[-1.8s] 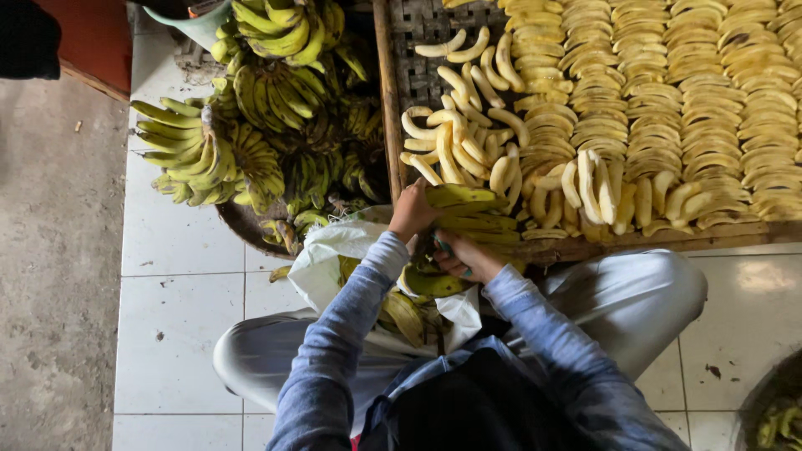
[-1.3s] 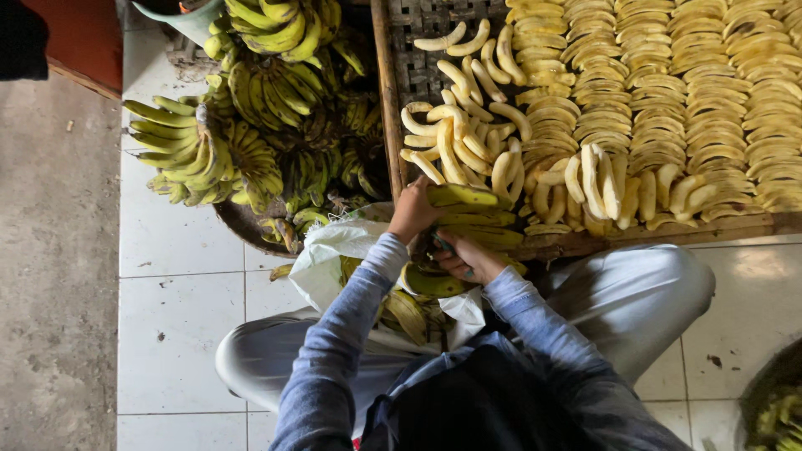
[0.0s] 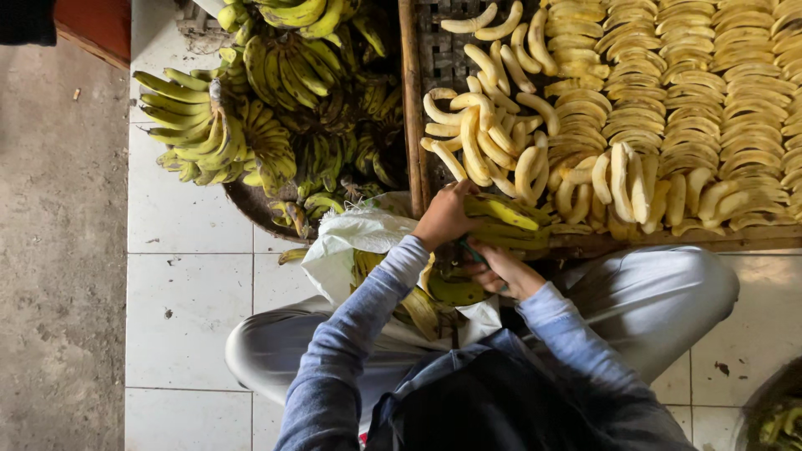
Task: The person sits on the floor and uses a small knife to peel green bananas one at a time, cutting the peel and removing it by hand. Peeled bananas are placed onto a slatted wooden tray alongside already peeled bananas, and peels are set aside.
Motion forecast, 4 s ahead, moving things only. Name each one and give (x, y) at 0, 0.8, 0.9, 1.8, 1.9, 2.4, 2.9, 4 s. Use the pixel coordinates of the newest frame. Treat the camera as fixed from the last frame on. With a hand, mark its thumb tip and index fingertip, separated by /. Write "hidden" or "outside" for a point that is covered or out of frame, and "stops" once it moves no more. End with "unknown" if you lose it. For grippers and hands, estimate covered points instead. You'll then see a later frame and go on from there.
small knife with teal handle: (472, 252) (473, 244) (475, 241) hidden hidden hidden (537, 149) hidden
bunch of green bananas: (494, 238) (485, 229) (485, 227) (482, 220) (481, 222) (483, 222) (483, 223) (485, 234)
left hand: (481, 220)/(473, 190) (454, 247)/(428, 227) (453, 247)/(430, 230) (459, 238)/(435, 229) (459, 239)/(437, 228) (457, 241)/(438, 229) (463, 229)/(430, 217) (457, 232)/(436, 227)
right hand: (473, 243)/(474, 259) (472, 251)/(477, 257) (478, 254)/(487, 243) (492, 232)/(493, 217) (485, 237)/(496, 229) (475, 239)/(495, 237) (529, 160)/(551, 144) (461, 222)/(445, 214)

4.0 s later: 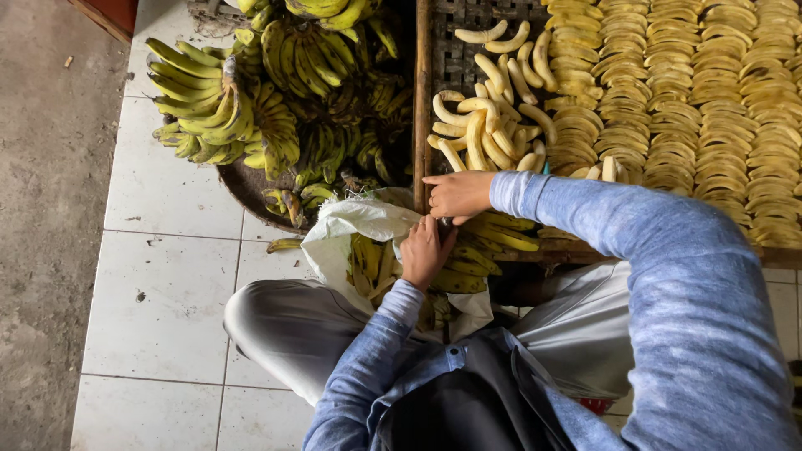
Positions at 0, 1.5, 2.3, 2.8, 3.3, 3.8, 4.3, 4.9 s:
single banana: hidden hidden hidden hidden (524, 315) (475, 259) (444, 230) (392, 222)
left hand: (454, 232)/(434, 225) (460, 229)/(439, 220) (451, 234)/(432, 227) (453, 237)/(434, 226) (452, 235)/(434, 209) (462, 279)/(473, 233) (446, 240)/(448, 221) (408, 236)/(394, 223)
right hand: (459, 223)/(444, 213) (517, 180)/(532, 151) (473, 245)/(482, 251) (460, 238)/(474, 241) (549, 345)/(544, 316) (481, 269)/(482, 244) (477, 242)/(483, 214) (428, 251)/(425, 234)

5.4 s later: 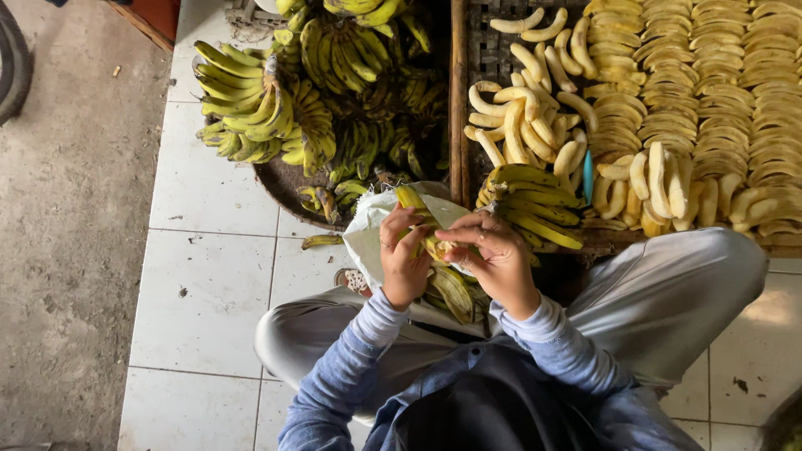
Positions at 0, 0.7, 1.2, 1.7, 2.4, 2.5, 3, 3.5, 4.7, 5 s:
single banana: (424, 225) (365, 235) (414, 226) (301, 232) (386, 225) (385, 226) (395, 230) (376, 215) (375, 225) (378, 217)
left hand: (435, 240)/(424, 227) (344, 234)/(346, 213) (409, 231)/(409, 212) (265, 246)/(272, 214) (387, 220)/(378, 197) (385, 220)/(378, 199) (401, 231)/(398, 206) (357, 218)/(368, 198) (348, 205)/(360, 194) (368, 198)/(378, 184)
right hand: (448, 253)/(444, 234) (426, 257)/(425, 249) (424, 229)/(422, 207) (448, 238)/(444, 231) (405, 226)/(401, 216) (405, 223)/(404, 213) (406, 217)/(401, 200) (461, 228)/(458, 217) (406, 264)/(396, 247) (421, 236)/(412, 222)

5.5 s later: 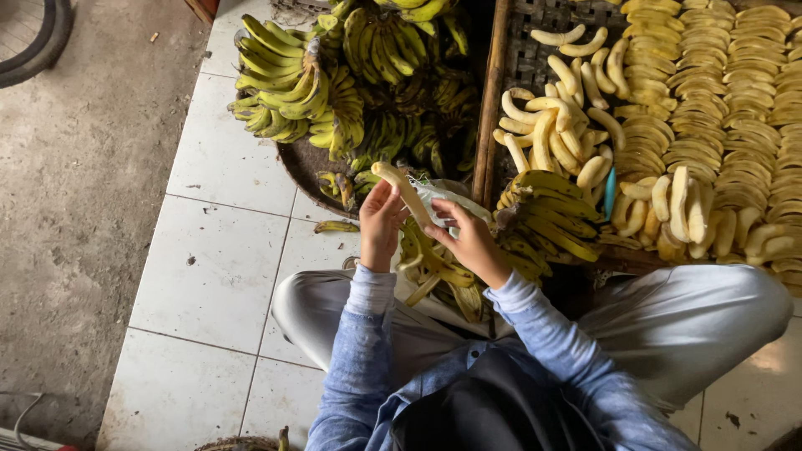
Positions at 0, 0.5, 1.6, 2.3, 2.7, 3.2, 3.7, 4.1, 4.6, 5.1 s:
small knife with teal handle: (610, 188) hidden hidden (621, 177) (615, 181) (576, 203) (581, 202) (617, 199) (645, 257) (532, 240)
bunch of green bananas: (545, 224) (545, 224) (541, 229) (523, 231) (526, 229) (518, 228) (506, 226) (515, 225) (542, 223) (542, 223)
single banana: (406, 197) (583, 189) (679, 200) stops
single banana: hidden hidden hidden hidden hidden hidden hidden hidden (554, 216) (483, 201)
left hand: (393, 191)/(396, 177) (458, 217)/(453, 191) (518, 205)/(485, 174) (496, 184)/(485, 177) (489, 185)/(485, 170) (471, 243)/(465, 227) (495, 253)/(498, 239) (518, 262)/(516, 253) (540, 214)/(529, 189) (477, 201)/(460, 166)
right hand: (426, 229)/(431, 200) (574, 195)/(580, 183) (578, 188)/(593, 175) (598, 178)/(612, 180) (589, 184)/(604, 183) (553, 214)/(562, 205) (555, 213)/(565, 204) (586, 206)/(598, 200) (630, 252)/(599, 219) (520, 223)/(496, 238)

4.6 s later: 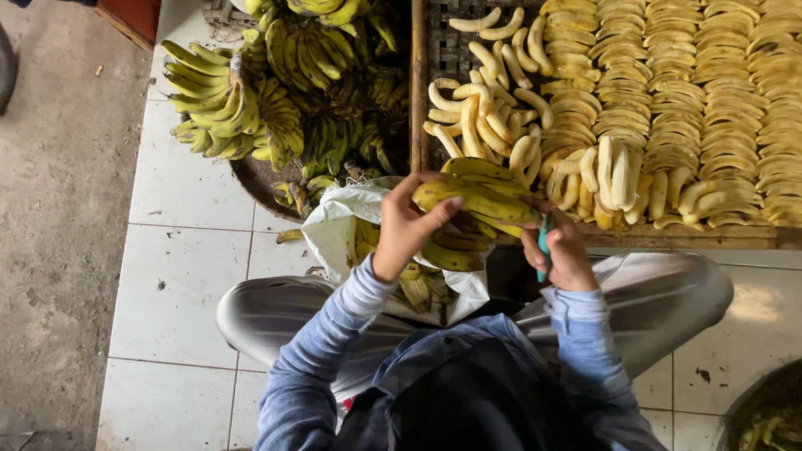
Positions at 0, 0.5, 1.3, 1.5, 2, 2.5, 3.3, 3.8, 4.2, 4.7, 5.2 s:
small knife with teal handle: (545, 233) (460, 228) (439, 232) (428, 229) (405, 237) (447, 200) (381, 235) (384, 237) (442, 158) (392, 210) (413, 187)
single banana: (476, 202) (406, 196) (396, 212) (398, 215) (383, 202) (383, 193) (366, 194) (357, 192) (365, 196) (362, 176) (373, 191)
left hand: (458, 202)/(446, 179) (400, 197)/(381, 164) (370, 197)/(390, 197) (372, 199)/(393, 202) (355, 184)/(387, 175) (373, 213)/(382, 186) (342, 178)/(371, 177) (329, 177)/(356, 173) (349, 175)/(376, 177) (357, 180)/(358, 164) (362, 185)/(380, 171)
right hand: (552, 228)/(525, 199) (454, 212)/(435, 229) (432, 235)/(439, 208) (427, 235)/(432, 208) (400, 241)/(401, 218) (442, 204)/(437, 176) (373, 243)/(370, 217) (376, 231)/(370, 216) (417, 148)/(413, 137) (369, 217)/(377, 197) (378, 190)/(383, 173)

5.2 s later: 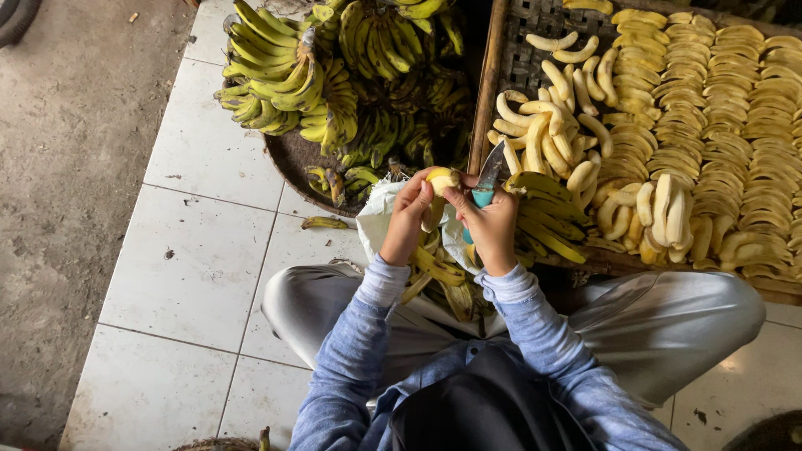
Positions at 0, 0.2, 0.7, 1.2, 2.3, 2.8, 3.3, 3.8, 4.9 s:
small knife with teal handle: (484, 193) (481, 194) (456, 245) (478, 204) (459, 232) (502, 205) (451, 224) (471, 216) (582, 204)
single banana: (437, 190) (434, 192) (367, 178) (433, 191) (377, 172) (447, 188) (390, 178) (408, 191) (562, 208)
left hand: (427, 182)/(443, 171) (430, 196)/(435, 172) (370, 168)/(346, 140) (441, 204)/(437, 172) (376, 165)/(377, 152) (448, 197)/(452, 181) (359, 165)/(377, 146) (384, 173)/(400, 156) (564, 190)/(575, 187)
right hand: (449, 191)/(453, 174) (447, 193)/(446, 181) (441, 249)/(446, 238) (447, 191)/(450, 177) (436, 231)/(444, 219) (472, 195)/(472, 186) (430, 229)/(437, 205) (446, 214)/(446, 215) (565, 207)/(560, 210)

